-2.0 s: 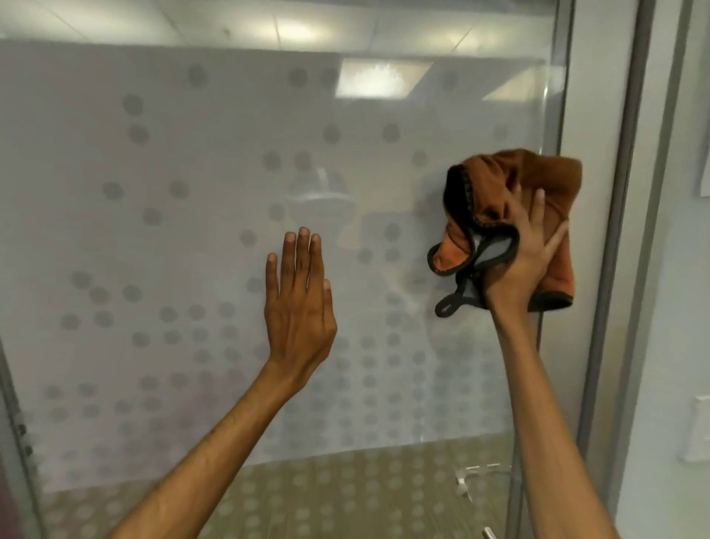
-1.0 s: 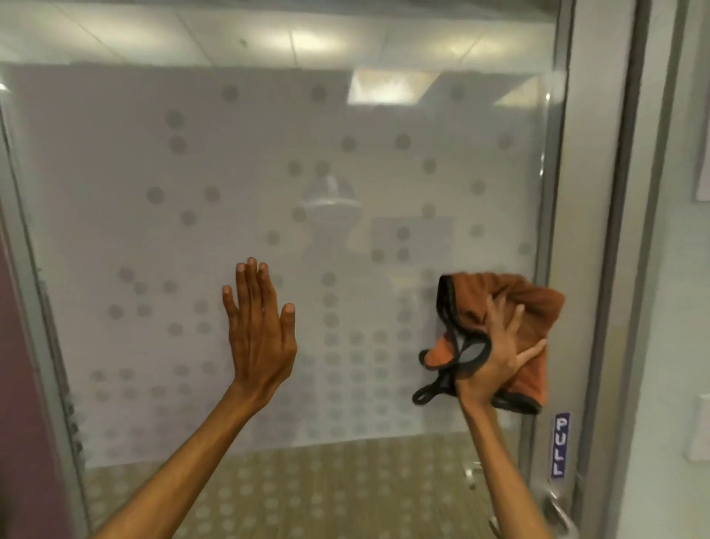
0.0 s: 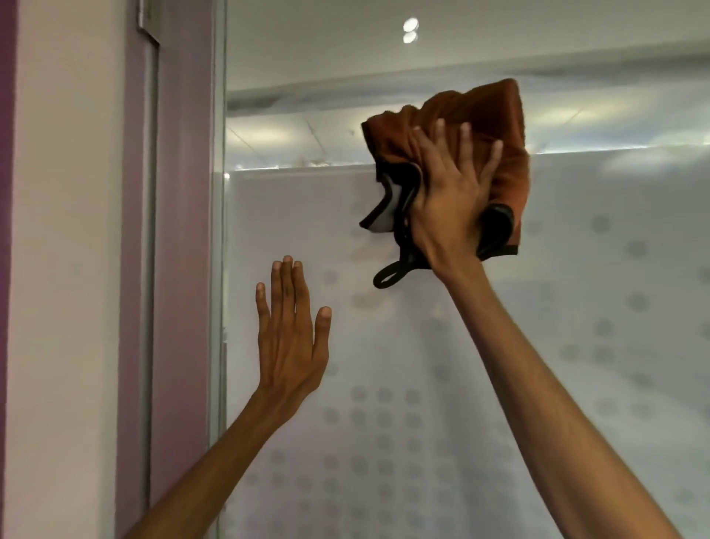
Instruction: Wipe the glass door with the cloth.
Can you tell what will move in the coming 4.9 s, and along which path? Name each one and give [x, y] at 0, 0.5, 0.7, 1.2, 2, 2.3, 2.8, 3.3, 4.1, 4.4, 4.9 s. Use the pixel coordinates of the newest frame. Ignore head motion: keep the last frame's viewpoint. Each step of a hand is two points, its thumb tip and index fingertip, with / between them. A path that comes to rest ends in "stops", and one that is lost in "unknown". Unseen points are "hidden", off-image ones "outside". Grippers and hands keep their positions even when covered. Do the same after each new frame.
orange cloth with black trim: [449, 172] [331, 156] [319, 165] [499, 272] [359, 253] [318, 472] [325, 375] [312, 449] outside outside outside
left hand: [322, 304]/[295, 264] [272, 295]/[252, 257] [262, 299]/[246, 260] [268, 325]/[250, 285] [215, 356]/[205, 316] [208, 366]/[203, 326] [217, 376]/[212, 342] [249, 441]/[244, 431] [306, 482]/[318, 470] [363, 527]/[361, 485] outside
right hand: [427, 166]/[423, 127] [294, 161]/[286, 133] [297, 176]/[276, 150] [479, 268]/[477, 228] [341, 260]/[323, 236] [294, 487]/[277, 464] [305, 378]/[293, 347] [278, 477]/[270, 428] [379, 538]/[407, 518] outside outside

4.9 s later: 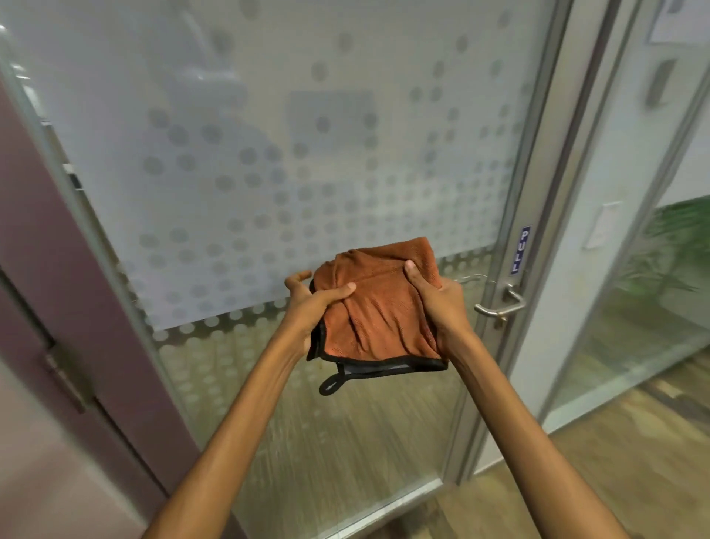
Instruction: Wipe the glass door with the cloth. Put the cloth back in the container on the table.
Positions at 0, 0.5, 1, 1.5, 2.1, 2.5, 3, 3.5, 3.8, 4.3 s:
orange cloth with black trim: [379, 310] [472, 334] [619, 361] outside outside outside outside hidden hidden hidden
left hand: [355, 283]/[314, 272] [481, 308]/[412, 257] [616, 359]/[624, 314] outside outside outside outside unknown
right hand: [408, 263]/[406, 288] [502, 316]/[537, 280] [672, 362]/[689, 330] outside outside outside unknown

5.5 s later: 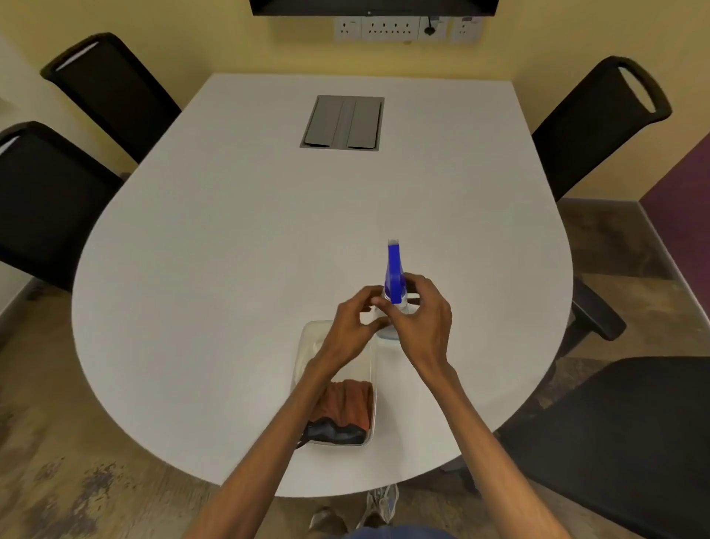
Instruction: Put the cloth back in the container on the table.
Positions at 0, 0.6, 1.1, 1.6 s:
clear spray bottle with blue nozzle: [393, 298] [336, 307] [331, 332] [329, 330]
left hand: [389, 315]/[386, 291] [329, 321]/[328, 299] [323, 343]/[321, 327] [316, 339]/[310, 321]
right hand: [377, 296]/[398, 276] [314, 305]/[332, 288] [310, 332]/[329, 317] [294, 337]/[336, 304]

